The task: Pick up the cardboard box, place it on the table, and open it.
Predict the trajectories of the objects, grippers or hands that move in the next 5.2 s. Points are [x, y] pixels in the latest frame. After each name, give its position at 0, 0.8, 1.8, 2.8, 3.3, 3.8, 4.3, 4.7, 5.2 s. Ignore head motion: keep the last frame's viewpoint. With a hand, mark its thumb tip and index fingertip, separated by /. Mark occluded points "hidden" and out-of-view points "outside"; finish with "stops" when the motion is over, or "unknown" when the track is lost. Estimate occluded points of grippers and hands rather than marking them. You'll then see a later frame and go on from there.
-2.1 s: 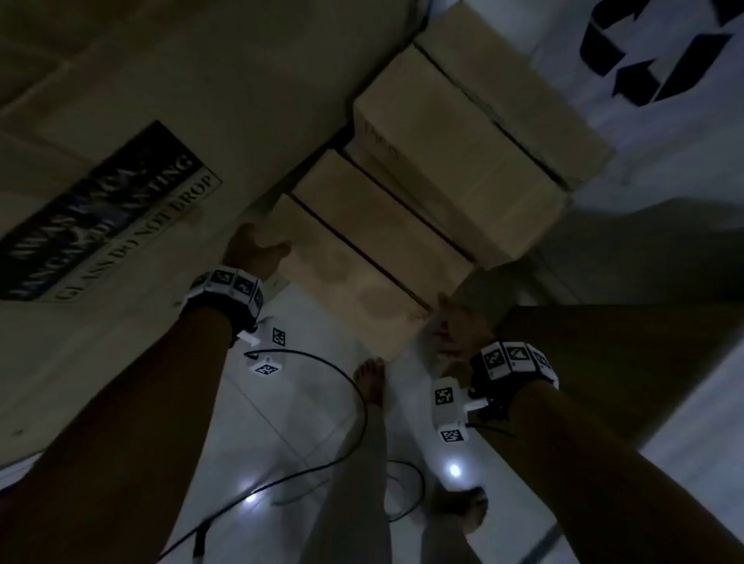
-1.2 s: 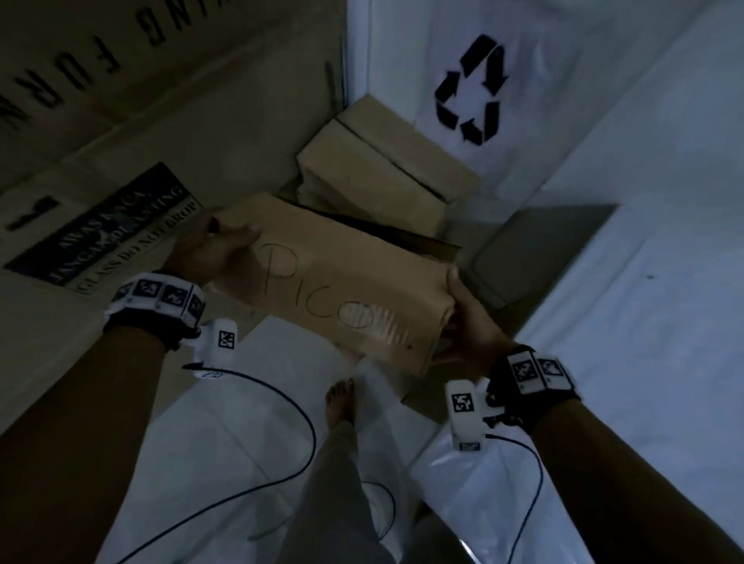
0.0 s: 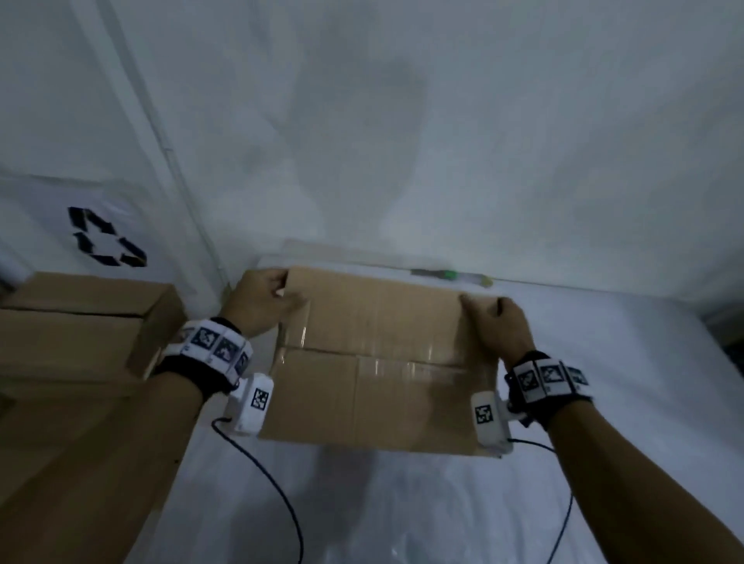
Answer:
brown cardboard box marked Pico: [381, 361] [401, 347] [390, 354] [382, 349] [385, 354] [406, 356] [411, 353] stops
green utility knife with yellow end: [451, 277] [456, 272] [417, 289] [354, 339] [427, 337] [547, 333] [562, 332] [517, 351] [540, 358]
left hand: [302, 294]/[301, 275] [420, 355]/[409, 296] [353, 326]/[338, 294] [320, 364]/[315, 319] [331, 363]/[354, 320] [385, 404]/[380, 338] [475, 411]/[453, 350] [475, 376]/[454, 354] [476, 372]/[451, 352]
right hand: [466, 294]/[478, 314] [460, 284]/[459, 275] [417, 295]/[418, 300] [328, 332]/[328, 333] [393, 339]/[385, 336] [499, 345]/[486, 347] [506, 345]/[496, 349] [502, 345]/[518, 359] [499, 368]/[515, 383]

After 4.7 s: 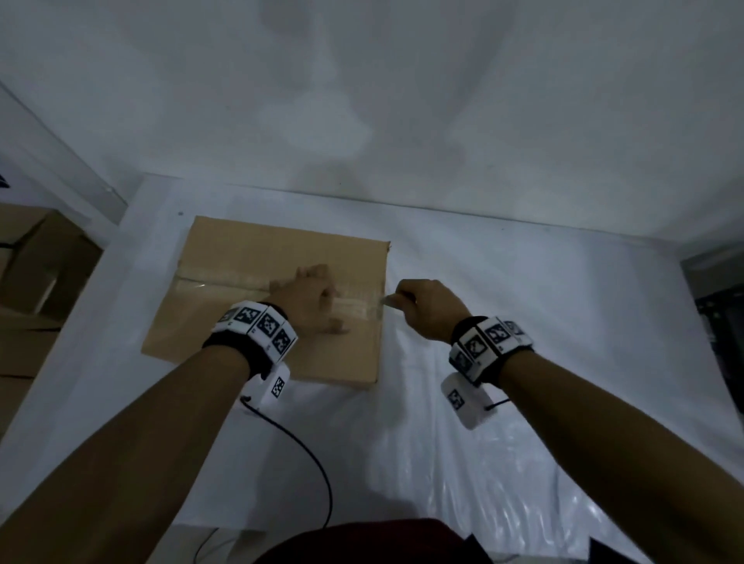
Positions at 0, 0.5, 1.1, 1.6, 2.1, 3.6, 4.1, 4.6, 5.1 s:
brown cardboard box marked Pico: [273, 300] [272, 299] [273, 300] [282, 305] [288, 311] [246, 293] [220, 307] stops
green utility knife with yellow end: [398, 302] [423, 312] [455, 325] [452, 309] [405, 305] [410, 284] [368, 322] [360, 329] [353, 324]
left hand: [348, 330]/[327, 302] [347, 325]/[327, 299] [340, 297]/[350, 250] [344, 285]/[341, 257] [343, 304]/[330, 240] [283, 364]/[286, 309] [301, 353]/[288, 310] stops
right hand: [387, 294]/[405, 311] [378, 321]/[396, 339] [382, 308]/[388, 309] [378, 293]/[389, 291] [370, 335]/[393, 292] [351, 306]/[336, 284] [332, 305]/[346, 318] [333, 307]/[340, 328] [332, 305]/[336, 325]

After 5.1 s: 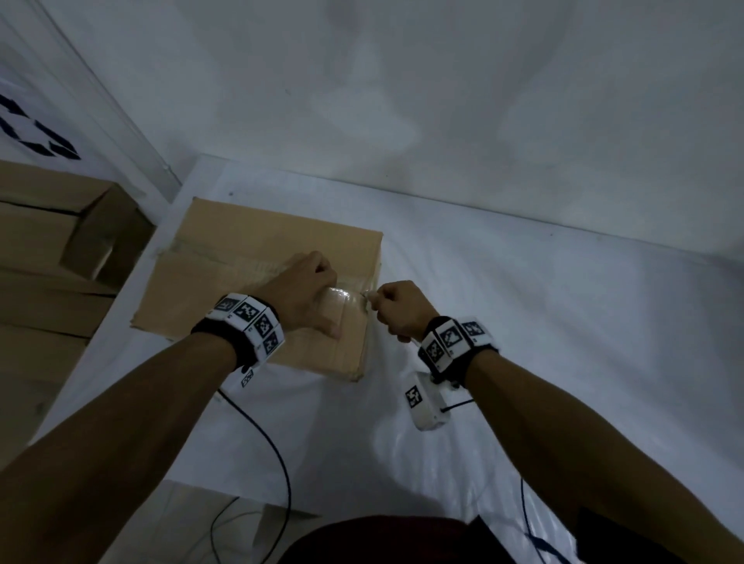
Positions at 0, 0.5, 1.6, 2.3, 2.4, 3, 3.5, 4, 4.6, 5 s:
brown cardboard box marked Pico: [263, 286] [262, 286] [262, 291] [268, 309] [269, 310] [279, 313] [284, 310] [304, 297] [300, 291] [231, 265]
green utility knife with yellow end: [393, 316] [390, 324] [439, 280] [400, 285] [406, 279] [444, 299] [479, 256] [441, 212] stops
left hand: [341, 339]/[328, 299] [345, 339]/[324, 302] [354, 309]/[329, 302] [346, 310]/[357, 247] [348, 300]/[352, 245] [359, 247]/[349, 235] [382, 279]/[358, 236] [387, 270]/[363, 227] [346, 201]/[321, 201] [176, 164]/[171, 178]
right hand: [374, 296]/[376, 315] [373, 309]/[387, 340] [384, 279]/[401, 285] [386, 280]/[406, 303] [395, 278]/[407, 297] [441, 306]/[446, 313] [451, 254]/[448, 232] [417, 217]/[411, 200] [351, 272]/[361, 273] [350, 256]/[342, 256]

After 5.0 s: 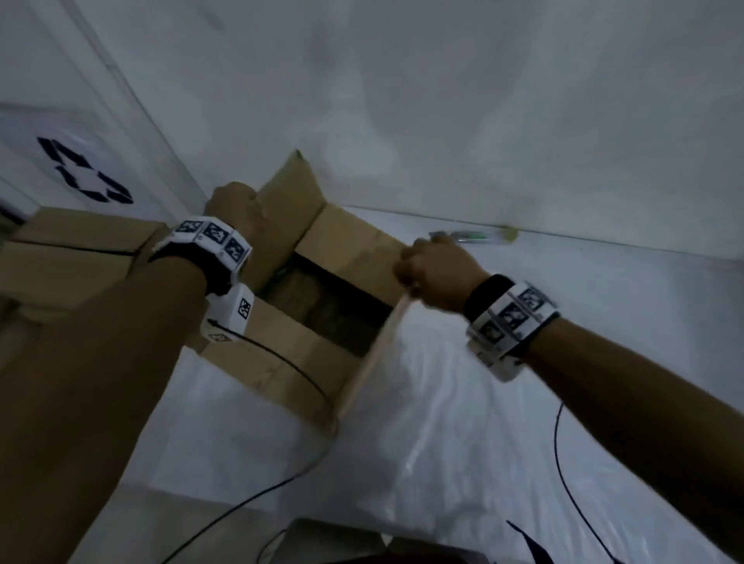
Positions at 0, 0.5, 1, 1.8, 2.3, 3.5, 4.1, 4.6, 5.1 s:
brown cardboard box marked Pico: [308, 297] [308, 288] [307, 280] [269, 181] [269, 272] [353, 254] [330, 376] [335, 362] [327, 327]

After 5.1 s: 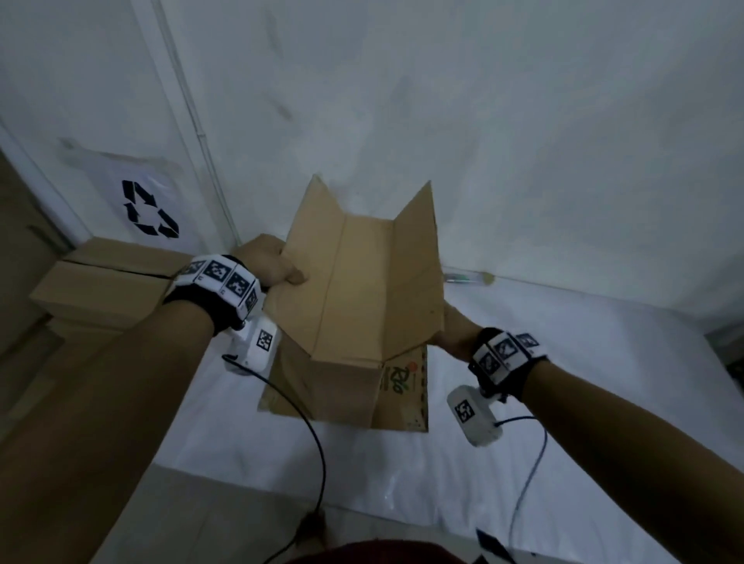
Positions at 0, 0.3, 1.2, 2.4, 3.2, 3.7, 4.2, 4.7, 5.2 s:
brown cardboard box marked Pico: [355, 308] [360, 303] [377, 301] [363, 284] [326, 274] [302, 298] [333, 296] [320, 328] [308, 356]
left hand: [309, 278]/[296, 270] [312, 267]/[303, 267] [334, 302]/[311, 267] [283, 304]/[271, 313] [318, 294]/[314, 290] [250, 323]/[251, 306] [266, 311]/[275, 285] unknown
right hand: [410, 326]/[403, 322] [389, 356]/[396, 324] [434, 333]/[449, 337] [421, 305]/[455, 299] [322, 329]/[322, 306] [331, 268]/[382, 226] [462, 257]/[440, 251] [418, 281]/[406, 271] [334, 355]/[331, 326]

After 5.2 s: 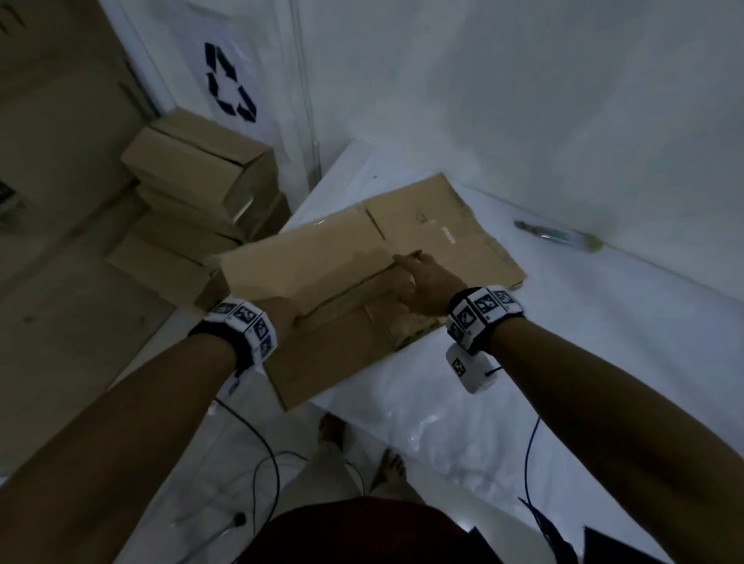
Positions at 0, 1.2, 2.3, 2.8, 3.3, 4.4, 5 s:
brown cardboard box marked Pico: [366, 285] [364, 275] [374, 277] [370, 274] [404, 299] outside outside
left hand: [288, 327]/[287, 331] [342, 334]/[352, 273] [365, 272]/[343, 216] [307, 297]/[255, 249] [329, 306]/[288, 287] [641, 412]/[640, 414] [690, 400]/[669, 385]
right hand: [394, 292]/[397, 259] [396, 311]/[433, 256] [400, 215]/[419, 189] [380, 256]/[411, 252] [457, 314]/[472, 324] outside outside

